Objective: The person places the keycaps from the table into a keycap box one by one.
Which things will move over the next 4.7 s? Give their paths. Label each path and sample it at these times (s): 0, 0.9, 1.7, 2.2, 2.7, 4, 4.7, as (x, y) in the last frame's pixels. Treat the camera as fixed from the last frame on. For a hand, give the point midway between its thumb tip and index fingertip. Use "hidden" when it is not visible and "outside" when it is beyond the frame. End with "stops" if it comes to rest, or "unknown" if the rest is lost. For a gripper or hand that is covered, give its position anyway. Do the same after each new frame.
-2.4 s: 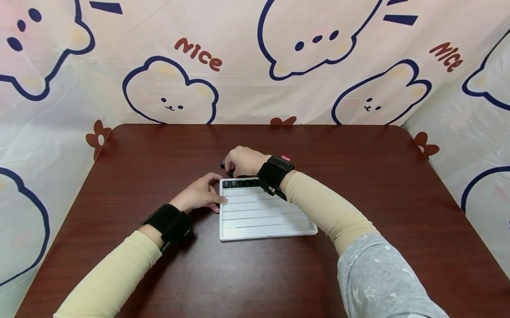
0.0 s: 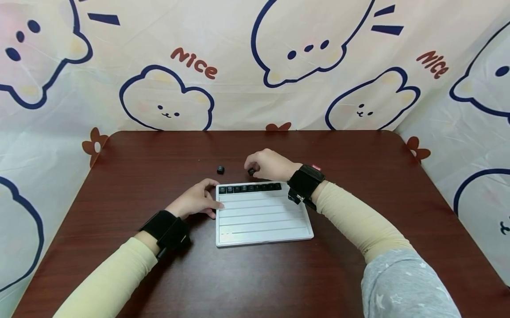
black keycap: (252, 171) (266, 174) (285, 181) (286, 185) stops
right hand: (258, 173) (273, 176) (293, 184) (293, 188) (291, 188) (269, 169) (240, 170)

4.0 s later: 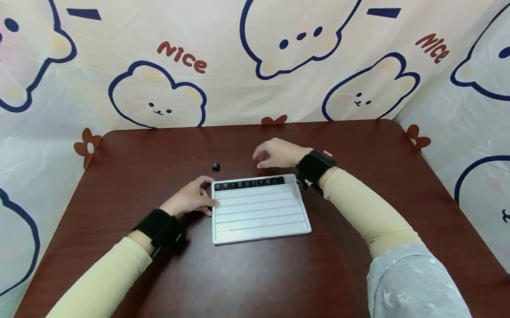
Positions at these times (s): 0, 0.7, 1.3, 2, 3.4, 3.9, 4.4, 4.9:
black keycap: (216, 166) (216, 166) (216, 166) (214, 165) (230, 165) (239, 168) (253, 169) (263, 170)
right hand: (265, 164) (235, 166) (219, 169) (222, 169) (238, 167) (246, 170) (259, 171) (271, 173)

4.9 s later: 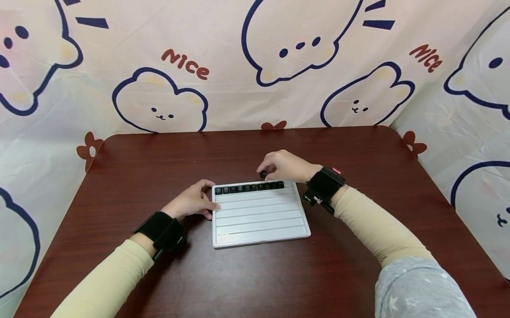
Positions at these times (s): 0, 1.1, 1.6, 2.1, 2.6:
black keycap: (263, 174) (289, 180) (288, 183) stops
right hand: (270, 177) (296, 183) stops

